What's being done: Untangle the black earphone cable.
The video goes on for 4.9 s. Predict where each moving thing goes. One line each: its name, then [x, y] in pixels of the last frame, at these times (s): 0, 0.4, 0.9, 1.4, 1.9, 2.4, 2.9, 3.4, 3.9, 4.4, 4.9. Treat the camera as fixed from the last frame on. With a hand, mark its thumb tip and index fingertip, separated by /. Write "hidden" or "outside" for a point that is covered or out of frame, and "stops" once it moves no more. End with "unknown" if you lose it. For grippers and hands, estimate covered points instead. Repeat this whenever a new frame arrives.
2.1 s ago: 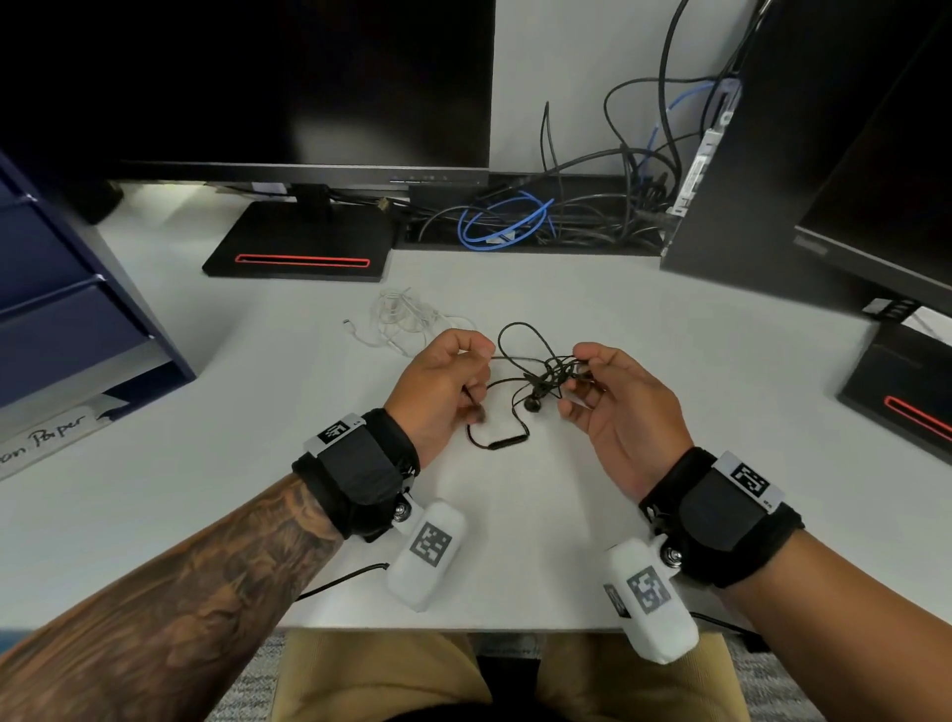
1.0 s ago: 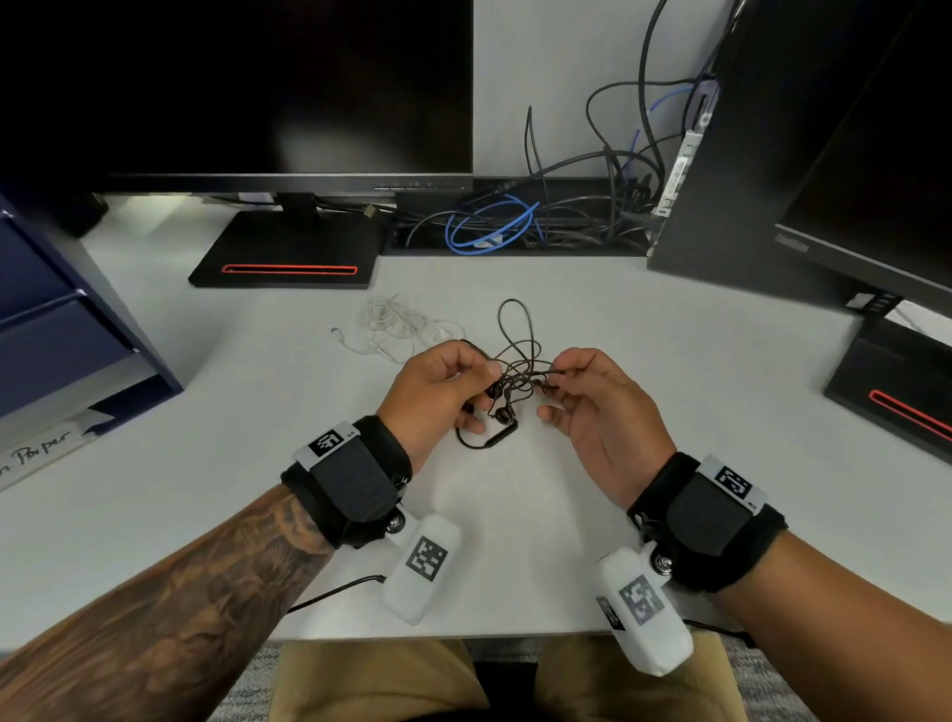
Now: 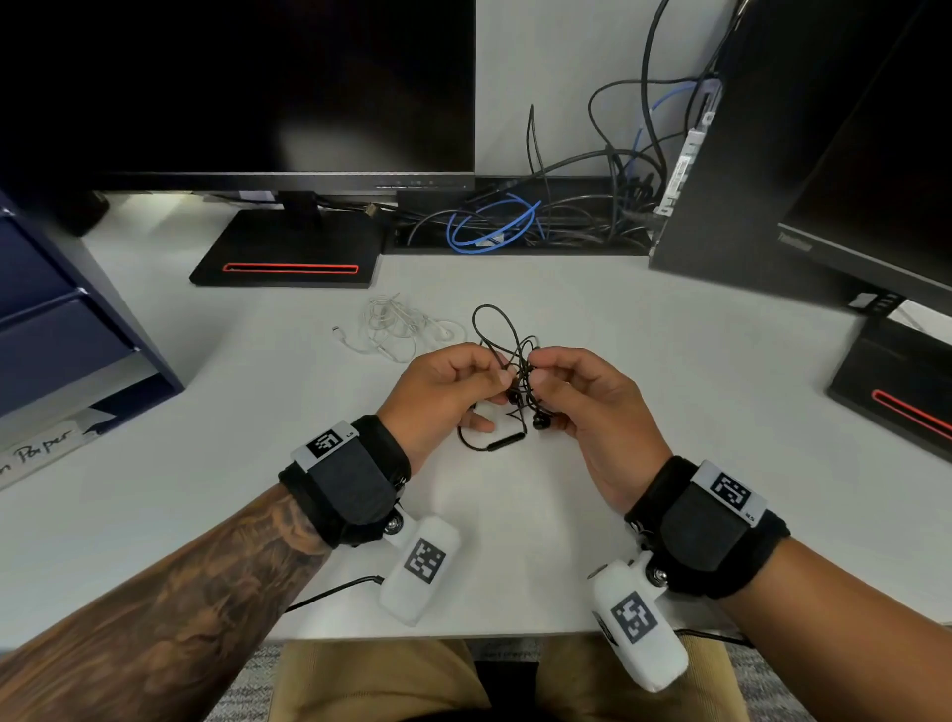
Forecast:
left hand: [505, 376]/[506, 378] [504, 380]/[504, 376] [501, 381]/[506, 371] [501, 387]/[506, 363] [507, 373]/[500, 373] [503, 363]/[518, 376] [510, 385]/[514, 387] [508, 370]/[511, 378] [486, 358]/[494, 366] [511, 360]/[508, 342] [509, 377]/[508, 372]
right hand: [535, 378]/[530, 359] [530, 389]/[535, 376] [532, 391]/[527, 384] [521, 392]/[516, 384] [541, 374]/[547, 375] [531, 379]/[535, 382] [530, 395]/[525, 377] [532, 391]/[537, 392] [549, 390]/[536, 380] [562, 381]/[553, 380] [564, 385]/[557, 379]

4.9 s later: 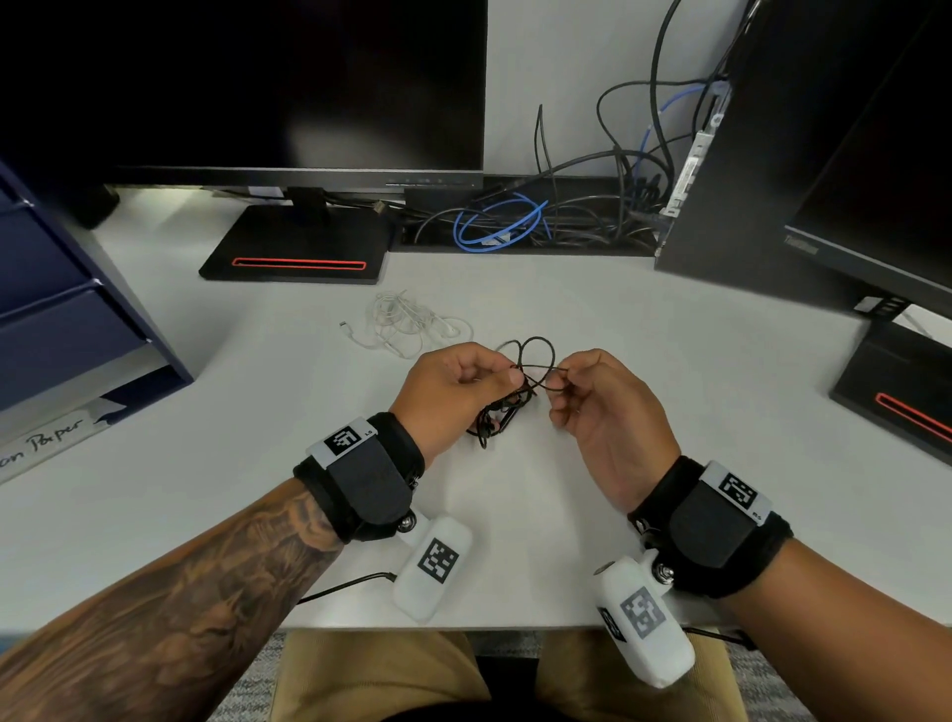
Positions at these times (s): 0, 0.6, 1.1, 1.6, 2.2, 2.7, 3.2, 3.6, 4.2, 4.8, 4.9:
left hand: [515, 373]/[514, 369] [501, 368]/[519, 370] [524, 391]/[526, 369] [520, 381]/[512, 373] [525, 379]/[528, 379] [536, 390]/[531, 391] [528, 397]/[532, 390] [529, 393]/[527, 390] [509, 362]/[515, 374] [498, 351]/[505, 360] [506, 353]/[515, 359]
right hand: [569, 383]/[564, 376] [551, 383]/[539, 386] [579, 371]/[578, 371] [541, 366]/[543, 377] [551, 364]/[560, 357] [543, 381]/[535, 367] [555, 369]/[544, 368] [552, 366]/[543, 365] [568, 355]/[557, 369] [561, 344]/[538, 363] [542, 359]/[539, 338]

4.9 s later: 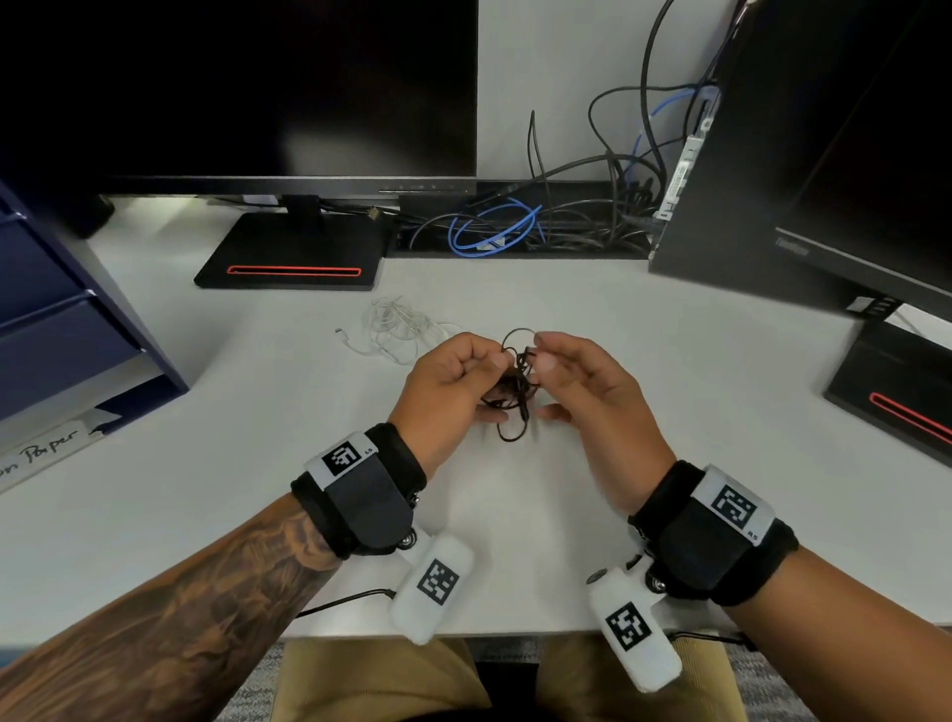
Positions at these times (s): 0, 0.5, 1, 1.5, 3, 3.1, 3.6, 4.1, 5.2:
black earphone cable: [516, 383] [514, 383] [500, 369] [488, 357] [482, 346] [488, 347] [493, 354] [492, 344] [451, 355]
left hand: [501, 358]/[510, 364] [487, 348]/[493, 352] [465, 339]/[476, 347] [458, 324]/[469, 335] [450, 309]/[454, 304] [461, 314]/[468, 312] [465, 316]/[474, 315] [446, 309]/[455, 315] [417, 259]/[436, 259]
right hand: [536, 363]/[534, 342] [556, 371]/[562, 349] [557, 357]/[567, 359] [580, 358]/[578, 345] [523, 394]/[539, 366] [521, 394]/[528, 354] [521, 384]/[547, 392] [616, 314]/[625, 311] [696, 233]/[654, 270]

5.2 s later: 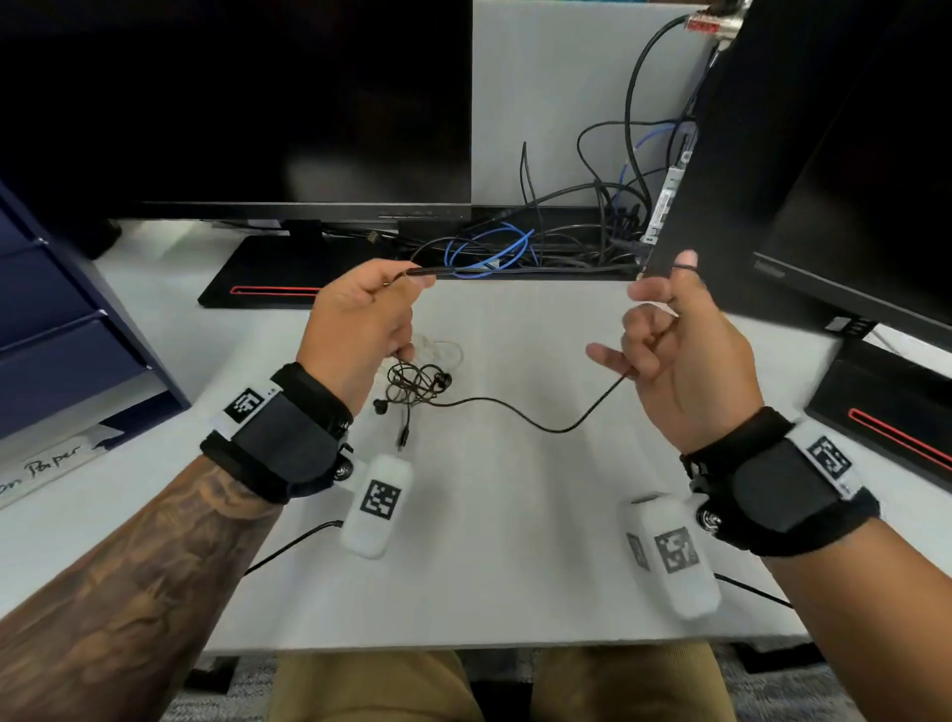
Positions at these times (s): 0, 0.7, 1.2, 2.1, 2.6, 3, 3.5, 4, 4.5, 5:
black earphone cable: [446, 372] [457, 357] [468, 426] [495, 408] [516, 409] [516, 415] [514, 415] [502, 409] [513, 412] [527, 411]
left hand: [414, 282]/[432, 281] [413, 299]/[418, 311] [433, 339]/[459, 334] [470, 372]/[474, 380] [514, 411]/[519, 419] [508, 412]/[513, 396] [502, 395]/[509, 389] [486, 391]/[494, 379] [501, 405]/[501, 379] [506, 408]/[510, 390]
right hand: [674, 258]/[636, 292] [622, 331]/[642, 284] [620, 350]/[647, 344] [581, 351]/[583, 324] [520, 425]/[511, 394] [528, 407]/[528, 394] [543, 395]/[539, 395] [517, 439]/[508, 404] [521, 423]/[518, 395] [540, 401]/[535, 381]

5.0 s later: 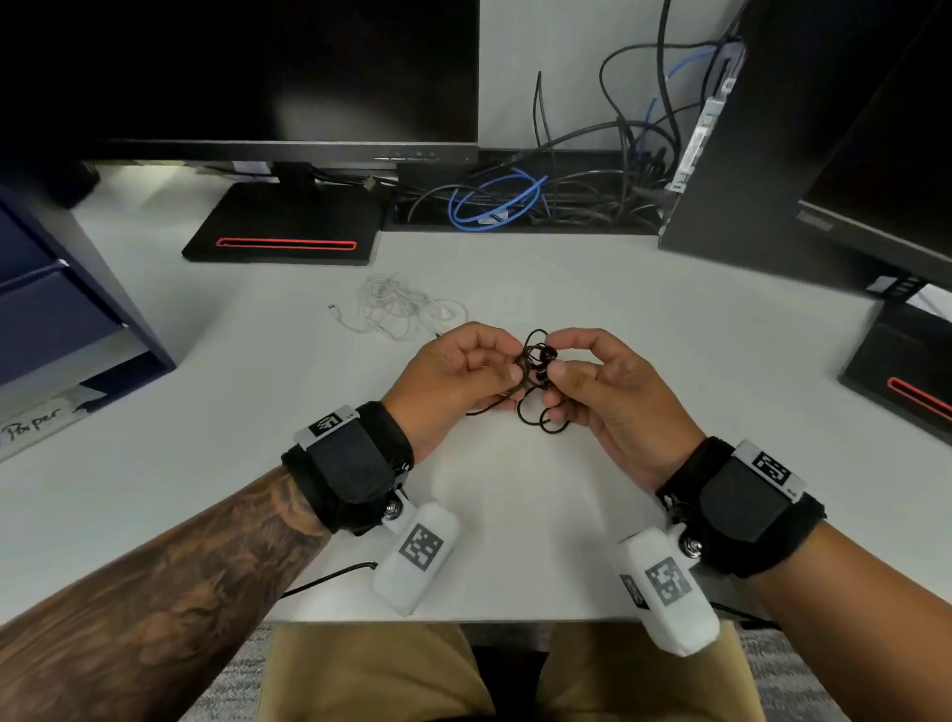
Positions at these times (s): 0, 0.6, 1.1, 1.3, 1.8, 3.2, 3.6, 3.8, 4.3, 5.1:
black earphone cable: [535, 377] [533, 376] [527, 379] [535, 378] [539, 375] [523, 383] [521, 379] [517, 381] [515, 394] [527, 395]
left hand: [512, 374]/[517, 353] [511, 354]/[519, 359] [500, 348]/[505, 351] [512, 356]/[524, 351] [518, 358]/[527, 361] [488, 343]/[504, 351] [478, 330]/[488, 338] [475, 327]/[490, 336] [466, 321]/[470, 344] [518, 362]/[528, 361]
right hand: [550, 367]/[545, 344] [530, 396]/[527, 358] [537, 390]/[542, 358] [547, 370]/[549, 354] [553, 365]/[551, 342] [551, 363]/[548, 363] [570, 381]/[572, 373] [544, 376]/[531, 371] [564, 370]/[556, 372] [566, 381]/[556, 366]

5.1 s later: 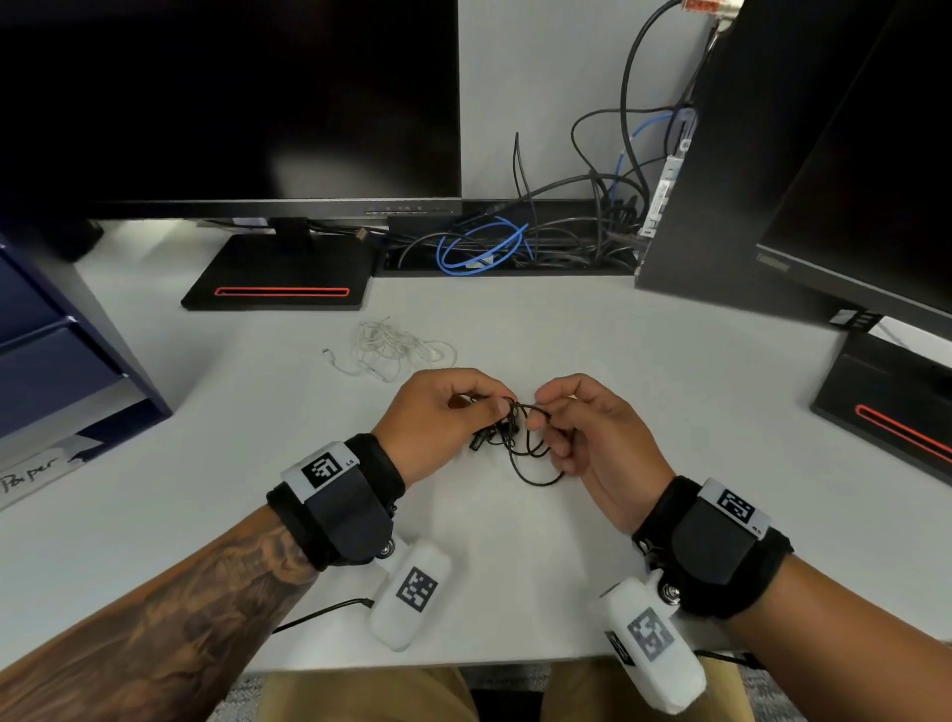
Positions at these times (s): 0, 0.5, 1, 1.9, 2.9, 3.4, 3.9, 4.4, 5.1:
black earphone cable: [515, 433] [514, 408] [503, 397] [516, 408] [517, 412] [519, 420] [520, 419] [522, 418] [521, 385]
left hand: [504, 402]/[514, 400] [474, 388]/[475, 389] [441, 369]/[445, 364] [471, 378]/[474, 378] [496, 386]/[498, 386] [499, 387]/[503, 386] [496, 387]/[502, 383] [490, 383]/[495, 381] [436, 345]/[444, 347]
right hand: [551, 419]/[541, 404] [558, 391]/[554, 395] [579, 407]/[575, 387] [546, 399]/[537, 379] [541, 393]/[557, 396] [535, 406]/[533, 406] [534, 405]/[532, 405] [545, 403]/[538, 404] [597, 384]/[595, 383]

